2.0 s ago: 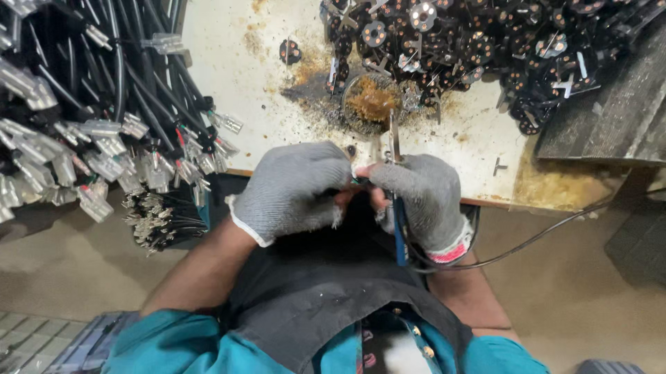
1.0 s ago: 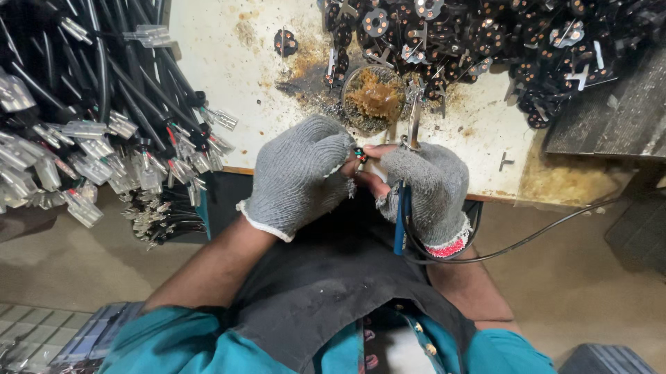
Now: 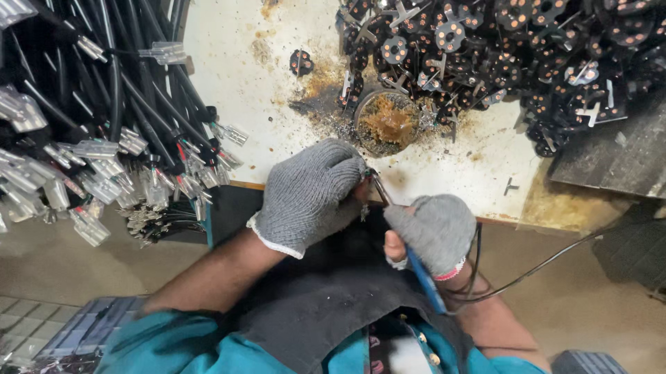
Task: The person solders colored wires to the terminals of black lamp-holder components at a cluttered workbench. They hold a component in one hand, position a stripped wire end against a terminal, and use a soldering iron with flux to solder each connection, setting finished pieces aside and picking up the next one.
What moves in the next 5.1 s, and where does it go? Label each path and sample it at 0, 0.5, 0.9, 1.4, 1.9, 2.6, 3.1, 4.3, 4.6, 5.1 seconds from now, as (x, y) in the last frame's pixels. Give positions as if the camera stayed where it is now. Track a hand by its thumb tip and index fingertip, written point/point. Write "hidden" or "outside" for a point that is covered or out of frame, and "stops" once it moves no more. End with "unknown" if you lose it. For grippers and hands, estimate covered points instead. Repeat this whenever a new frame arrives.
blue-handled soldering iron: (408, 245) (397, 245) (394, 244) (395, 242) (407, 240) (492, 165) (435, 186) (438, 207) (419, 205) (453, 213)
black cable with round lamp-holder disc attached: (367, 173) (368, 174) (368, 175) (369, 177) (368, 173) (371, 174) (370, 173) (369, 171) (370, 176) (334, 210)
round black lamp-holder disc: hidden hidden hidden hidden hidden (434, 151) (406, 171) (394, 183) (389, 189) (380, 200)
left hand: (363, 187)/(356, 174) (361, 187)/(354, 176) (364, 185)/(357, 175) (364, 191)/(360, 175) (362, 190)/(353, 178) (363, 176)/(356, 174) (362, 175)/(357, 172) (363, 175)/(355, 171) (362, 182)/(353, 173) (310, 238)/(310, 220)
right hand: (388, 230)/(394, 226) (380, 226)/(385, 233) (377, 229)/(390, 252) (378, 230)/(388, 251) (386, 229)/(388, 218) (442, 143)/(471, 133) (410, 178)/(414, 164) (392, 187)/(401, 177) (370, 196)/(381, 167) (388, 206)/(406, 181)

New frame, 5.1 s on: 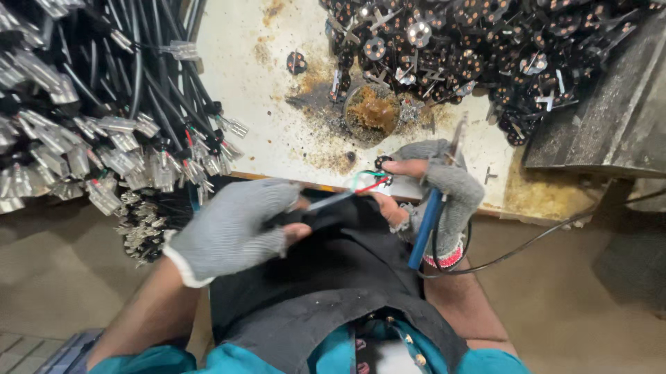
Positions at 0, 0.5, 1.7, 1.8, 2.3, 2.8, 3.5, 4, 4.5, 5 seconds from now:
blue-handled soldering iron: (437, 194) (416, 190) (398, 194) (414, 209) (442, 238) (431, 260) (438, 246) (437, 215) (430, 208) (435, 201)
black cable with colored wires: hidden hidden (156, 220) (268, 185) (328, 236) (348, 216) (336, 196) (348, 208) (342, 212) (348, 218)
right hand: (377, 192)/(393, 167) (403, 165)/(396, 150) (365, 179)/(377, 171) (367, 195)/(385, 174) (380, 229)/(381, 219) (376, 224)/(378, 220) (374, 236)/(378, 225) (373, 215)/(380, 209) (374, 217)/(379, 210) (374, 216)/(384, 207)

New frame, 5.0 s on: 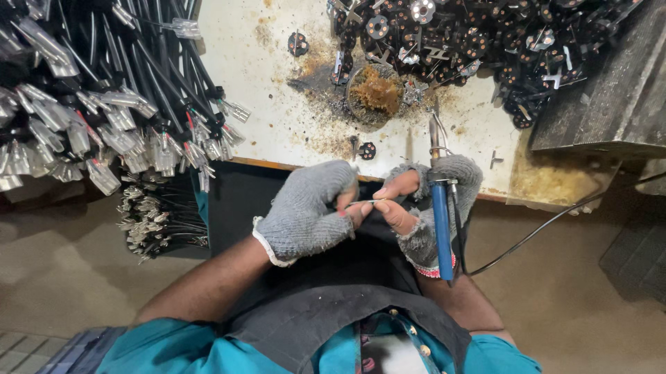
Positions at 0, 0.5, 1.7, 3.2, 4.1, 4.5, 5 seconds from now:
blue-handled soldering iron: (439, 187) (453, 188) (406, 183) (407, 230) (417, 225) (404, 227) (412, 224)
black cable with colored wires: (351, 206) (341, 198) (340, 159) (358, 166) stops
left hand: (367, 211)/(335, 205) (355, 189)/(348, 175) (354, 163)/(346, 154) (359, 176)/(351, 158) (360, 170)/(353, 155) stops
right hand: (377, 204)/(388, 195) (390, 179)/(404, 173) (365, 171)/(380, 159) (384, 209)/(382, 194) (391, 206)/(395, 194) (380, 214)/(387, 202) (387, 204)/(395, 193)

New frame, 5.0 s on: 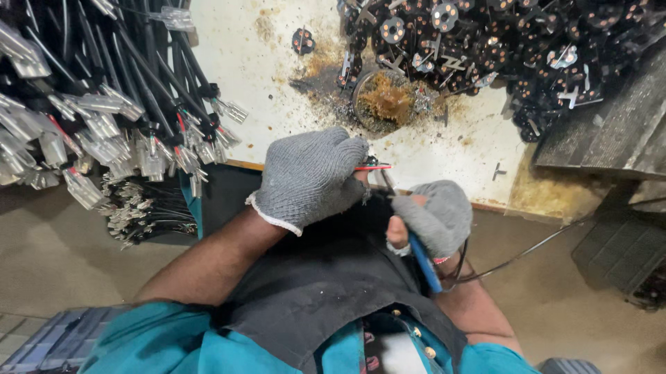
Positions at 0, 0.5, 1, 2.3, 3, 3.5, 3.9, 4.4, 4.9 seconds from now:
blue-handled soldering iron: (411, 234) (441, 179) (431, 168) (438, 193) (437, 201) (439, 203) (436, 203) (471, 183) (462, 184)
black cable with colored wires: (361, 168) (362, 167) (363, 168) (355, 177) (350, 187) (348, 192) (345, 193) (329, 115) (331, 107)
round black lamp-holder disc: (370, 161) (370, 161) (372, 163) (370, 151) (370, 170) (372, 175) (367, 170) (345, 76) (352, 75)
left hand: (361, 174)/(353, 159) (362, 174)/(353, 159) (362, 176)/(353, 161) (367, 192)/(369, 181) (361, 201)/(359, 191) (361, 210)/(357, 199) (365, 210)/(356, 197) (354, 123)/(337, 121) (354, 112)/(339, 103)
right hand: (386, 212)/(395, 201) (411, 169)/(447, 149) (388, 167)/(430, 143) (378, 186)/(387, 182) (374, 201)/(384, 190) (378, 201)/(385, 194) (379, 200)/(387, 191) (408, 162)/(461, 164) (399, 165)/(425, 168)

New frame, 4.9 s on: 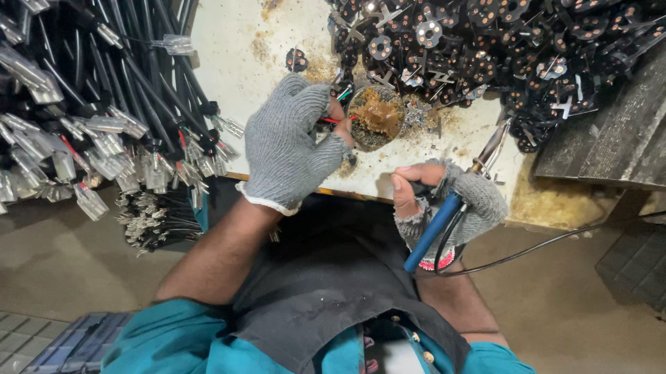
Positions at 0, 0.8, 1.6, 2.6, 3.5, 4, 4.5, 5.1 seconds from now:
blue-handled soldering iron: (458, 195) (442, 195) (397, 200) (403, 191) (408, 238) (397, 240) stops
black cable with colored wires: (327, 121) (311, 158) (344, 213) (349, 172) (349, 172) (355, 171) stops
round black lamp-holder disc: (344, 90) (335, 133) (361, 204) (361, 166) stops
left hand: (349, 125)/(333, 117) (336, 163)/(322, 158) (342, 227)/(338, 211) (353, 188)/(343, 174) (355, 174)/(347, 170) stops
right hand: (395, 176)/(421, 179) (387, 175)/(404, 175) (370, 193)/(368, 182) (357, 186)/(372, 163) (377, 228)/(387, 205) (378, 225)/(375, 210) (379, 224)/(384, 208) (378, 227)/(382, 213)

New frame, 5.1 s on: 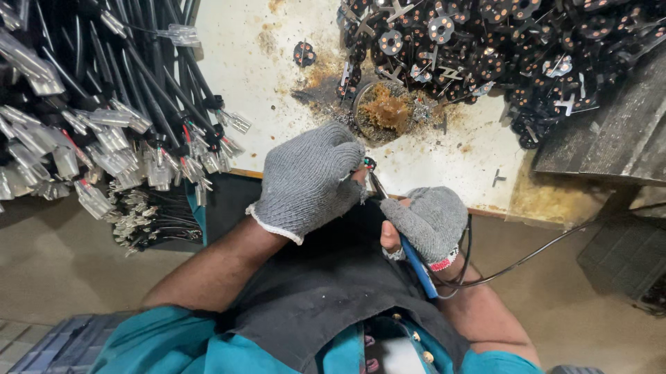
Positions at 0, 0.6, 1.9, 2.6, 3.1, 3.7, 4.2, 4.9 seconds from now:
blue-handled soldering iron: (403, 237) (423, 233) (477, 202) (428, 167) (403, 200) (439, 188) (425, 196) (421, 204)
round black lamp-holder disc: hidden hidden (413, 167) (405, 152) (399, 154) (403, 159) hidden hidden
left hand: (363, 170)/(353, 163) (361, 170)/(352, 165) (362, 170)/(359, 160) (362, 170)/(359, 159) (362, 169)/(359, 159) (364, 168)/(353, 160) (361, 184)/(357, 169) (357, 180)/(353, 166)
right hand: (380, 223)/(383, 209) (397, 217)/(408, 198) (429, 176)/(449, 174) (396, 158)/(408, 147) (383, 183)/(381, 182) (387, 174)/(406, 161) (366, 187)/(383, 163) (374, 181)/(382, 161)

